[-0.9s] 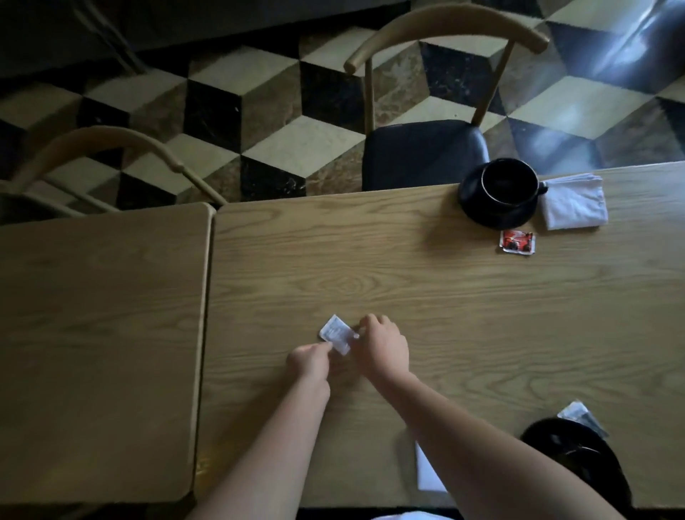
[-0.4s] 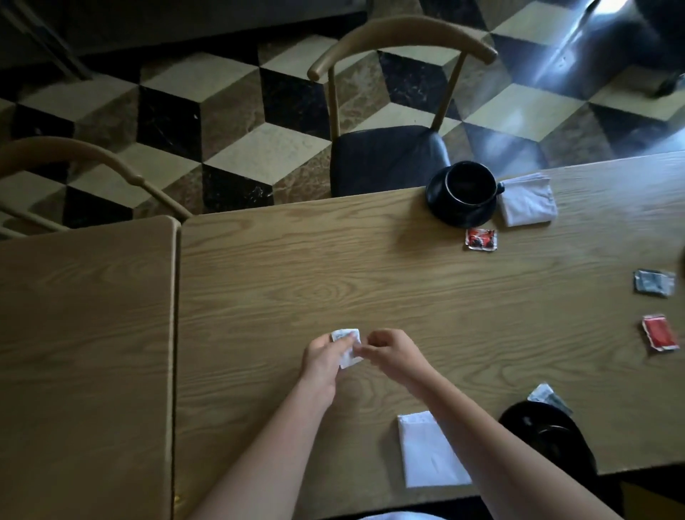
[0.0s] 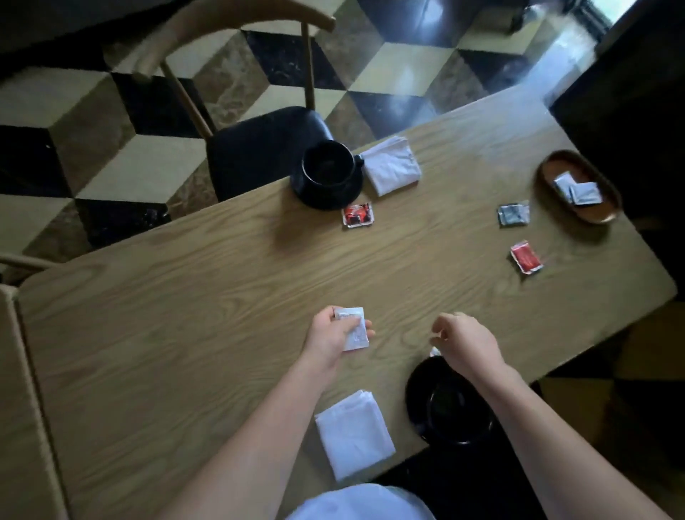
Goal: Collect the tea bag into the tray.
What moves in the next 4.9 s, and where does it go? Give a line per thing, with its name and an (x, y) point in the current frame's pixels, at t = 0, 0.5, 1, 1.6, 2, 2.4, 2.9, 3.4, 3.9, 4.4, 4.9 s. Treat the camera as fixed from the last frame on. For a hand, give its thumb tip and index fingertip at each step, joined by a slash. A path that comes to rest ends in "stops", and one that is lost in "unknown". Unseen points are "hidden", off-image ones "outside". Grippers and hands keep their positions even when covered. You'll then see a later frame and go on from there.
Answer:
white tea bag packet: (352, 328) (377, 319) (332, 280) (389, 259) (428, 245) (449, 242) (438, 237) (423, 247) (470, 337) hidden hidden
gray-green tea bag packet: (436, 352) (434, 333) (352, 277) (369, 270) (450, 247) (471, 244) (459, 239) (445, 248) (511, 412) hidden hidden
red and black tea bag packet: (358, 215) (358, 215) (356, 213) (378, 240) (448, 260) (466, 260) (454, 258) (443, 266) (493, 358) hidden hidden
red tea bag packet: (526, 257) (526, 257) (526, 257) (526, 257) (526, 257) (520, 250) (515, 222) (500, 229) (543, 365) hidden hidden
gray-green tea bag packet: (513, 214) (513, 214) (513, 214) (513, 214) (513, 214) (513, 214) (512, 209) (495, 218) (519, 333) hidden hidden
left hand: (357, 321)/(355, 318) (389, 303)/(379, 305) (352, 280)/(346, 273) (361, 267)/(363, 263) (451, 251)/(445, 241) (471, 249)/(462, 241) (456, 247)/(451, 239) (444, 254)/(439, 247) (515, 349)/(498, 336) unknown
right hand: (431, 338)/(433, 331) (439, 322)/(442, 327) (367, 220)/(368, 215) (379, 240)/(397, 243) (481, 248)/(487, 254) (516, 252)/(533, 249) (514, 216)/(522, 200) (497, 221)/(505, 223) (554, 354)/(533, 345) unknown

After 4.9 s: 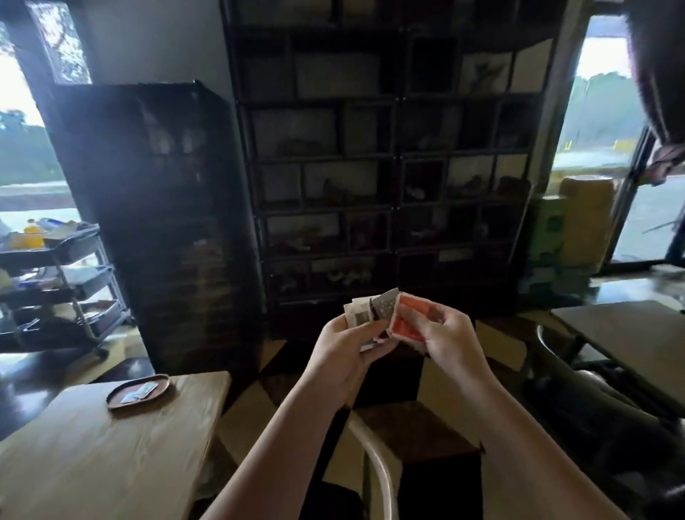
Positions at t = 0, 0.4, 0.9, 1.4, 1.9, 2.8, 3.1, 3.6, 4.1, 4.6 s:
white tea bag packet: (351, 314) (468, 234) (435, 191) (355, 205) (306, 251) (173, 311) (144, 341) (146, 377) (149, 385) (152, 392)
gray-green tea bag packet: (363, 314) (482, 231) (443, 192) (360, 202) (309, 248) (175, 307) (146, 337) (147, 372) (148, 389) (148, 389)
red and black tea bag packet: (356, 300) (503, 223) (456, 188) (366, 197) (310, 245) (175, 303) (147, 333) (146, 368) (141, 382) (141, 382)
red tea bag packet: (410, 317) (520, 242) (467, 196) (376, 202) (320, 242) (187, 292) (157, 325) (147, 365) (133, 388) (133, 385)
gray-green tea bag packet: (386, 306) (511, 225) (462, 185) (370, 196) (313, 239) (178, 293) (147, 327) (141, 370) hidden hidden
left hand: (389, 320)/(392, 313) (507, 232)/(504, 229) (453, 193)/(458, 189) (372, 201)/(370, 197) (319, 244)/(310, 244) (186, 299)/(177, 304) (160, 331)/(152, 332) (154, 367)/(151, 368) (147, 387)/(149, 397) (155, 395)/(148, 404)
right hand: (400, 304)/(398, 305) (520, 224)/(507, 234) (464, 187)/(460, 193) (373, 196)/(367, 199) (316, 237)/(311, 241) (183, 291)/(181, 295) (154, 325)/(152, 330) (146, 366)/(146, 367) (131, 386)/(133, 384) (148, 375)/(150, 374)

